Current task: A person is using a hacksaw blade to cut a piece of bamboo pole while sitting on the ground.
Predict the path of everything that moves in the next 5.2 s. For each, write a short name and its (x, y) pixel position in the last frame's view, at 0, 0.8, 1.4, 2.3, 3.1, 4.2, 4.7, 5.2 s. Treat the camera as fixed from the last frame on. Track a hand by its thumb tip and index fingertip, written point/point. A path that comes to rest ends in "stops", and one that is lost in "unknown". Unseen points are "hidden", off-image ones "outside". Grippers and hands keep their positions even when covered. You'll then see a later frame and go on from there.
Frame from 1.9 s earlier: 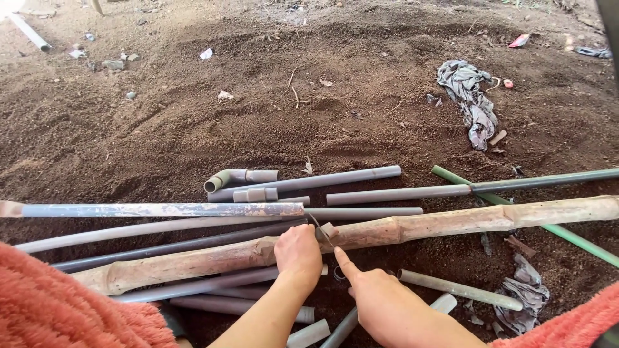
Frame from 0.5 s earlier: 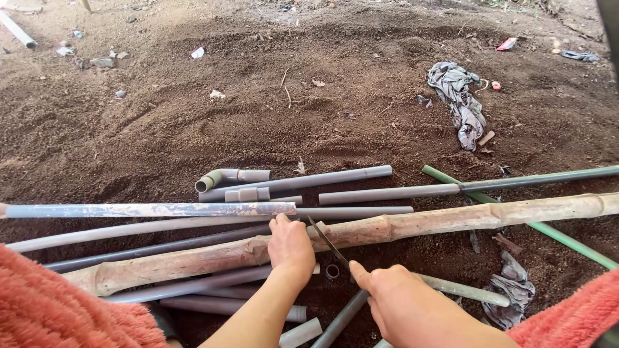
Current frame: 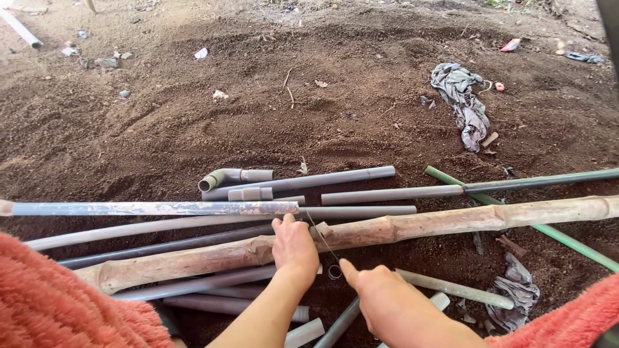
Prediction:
thin dark saw blade: (324, 239) (329, 238) (332, 242) (332, 240) (337, 244) stops
right hand: (378, 307)/(344, 266) (382, 310)/(351, 264) (382, 313)/(357, 269) (380, 299)/(351, 265) (389, 300)/(363, 279) (370, 282)/(372, 293) (363, 272)/(372, 295) (363, 275)/(359, 297)

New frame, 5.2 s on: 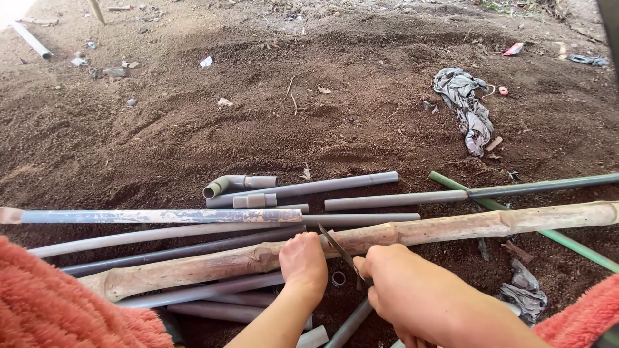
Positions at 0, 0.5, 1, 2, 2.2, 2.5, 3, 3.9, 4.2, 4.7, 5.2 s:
right hand: (367, 281)/(364, 303) (369, 263)/(367, 303) (364, 275)/(368, 294) (364, 280)/(369, 294) (368, 282)/(360, 288) (364, 278)/(365, 293) (363, 274)/(363, 287) (368, 273)/(376, 303) (372, 271)/(384, 308) (367, 267)/(372, 289) (366, 273)/(371, 295)

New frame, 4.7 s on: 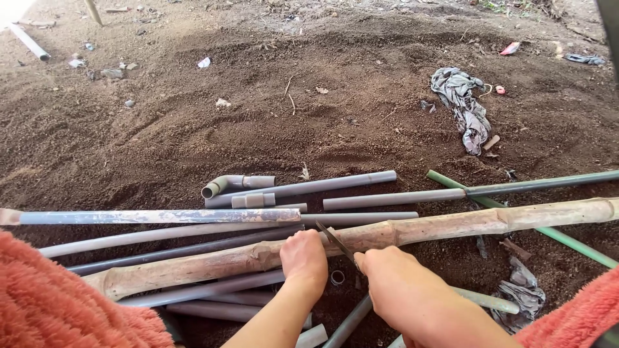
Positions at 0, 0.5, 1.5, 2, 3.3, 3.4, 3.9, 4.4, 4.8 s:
right hand: (364, 264)/(369, 286) (363, 270)/(368, 291) (364, 276)/(363, 288) (362, 267)/(364, 289) (361, 270)/(365, 286) (367, 278)/(365, 291) (374, 277)/(369, 290) (373, 283)/(368, 297) (367, 275)/(367, 295)

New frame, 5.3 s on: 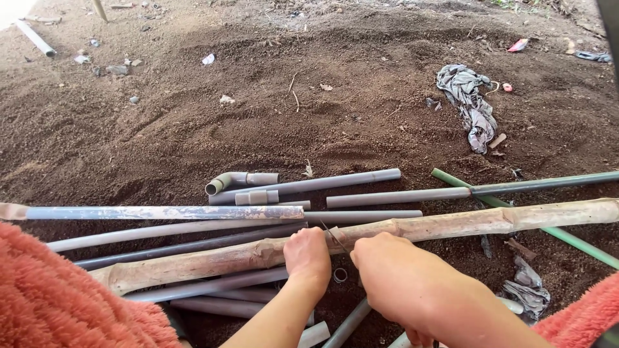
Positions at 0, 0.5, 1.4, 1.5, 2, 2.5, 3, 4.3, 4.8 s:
right hand: (390, 285)/(385, 303) (388, 282)/(371, 289) (369, 269)/(385, 304) (370, 271)/(384, 304) (373, 270)/(376, 289) (377, 274)/(375, 290) (368, 262)/(377, 291) (369, 266)/(375, 290) (366, 268)/(364, 279)

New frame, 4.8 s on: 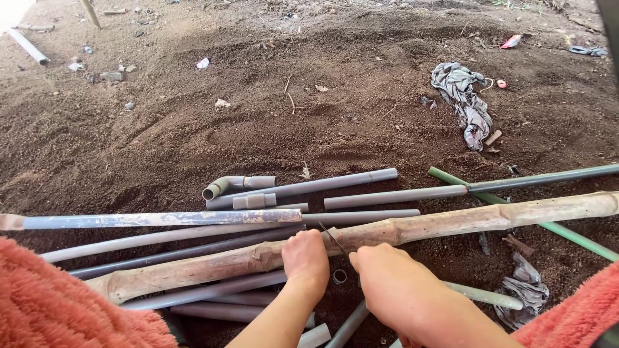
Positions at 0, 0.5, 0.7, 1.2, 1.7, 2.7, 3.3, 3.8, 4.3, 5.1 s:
thin dark saw blade: (337, 244) (338, 244) (336, 245) (337, 244) (336, 241) (339, 243) (342, 192) (347, 219) (342, 252) (339, 244)
right hand: (364, 269)/(362, 280) (369, 271)/(378, 295) (367, 272)/(372, 291) (365, 266)/(384, 295) (366, 271)/(369, 288) (367, 272)/(362, 293) (372, 251)/(361, 205) (370, 278)/(382, 285) (397, 323)/(390, 315) (388, 314)/(380, 315)

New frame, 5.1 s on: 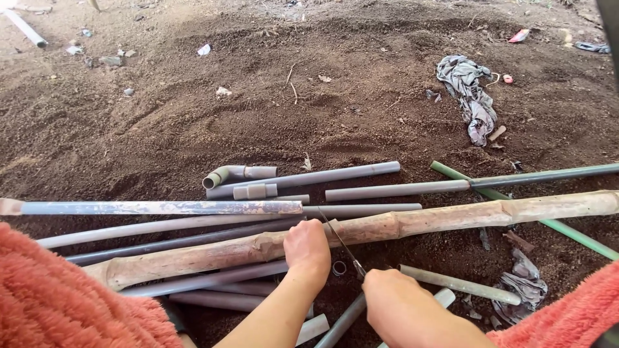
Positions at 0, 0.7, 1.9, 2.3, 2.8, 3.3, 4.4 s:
right hand: (387, 309)/(379, 309) (392, 296)/(356, 250) (381, 276)/(357, 258) (370, 275)/(357, 264) (378, 281)/(355, 260) (379, 291)/(353, 264) (385, 280)/(358, 265)

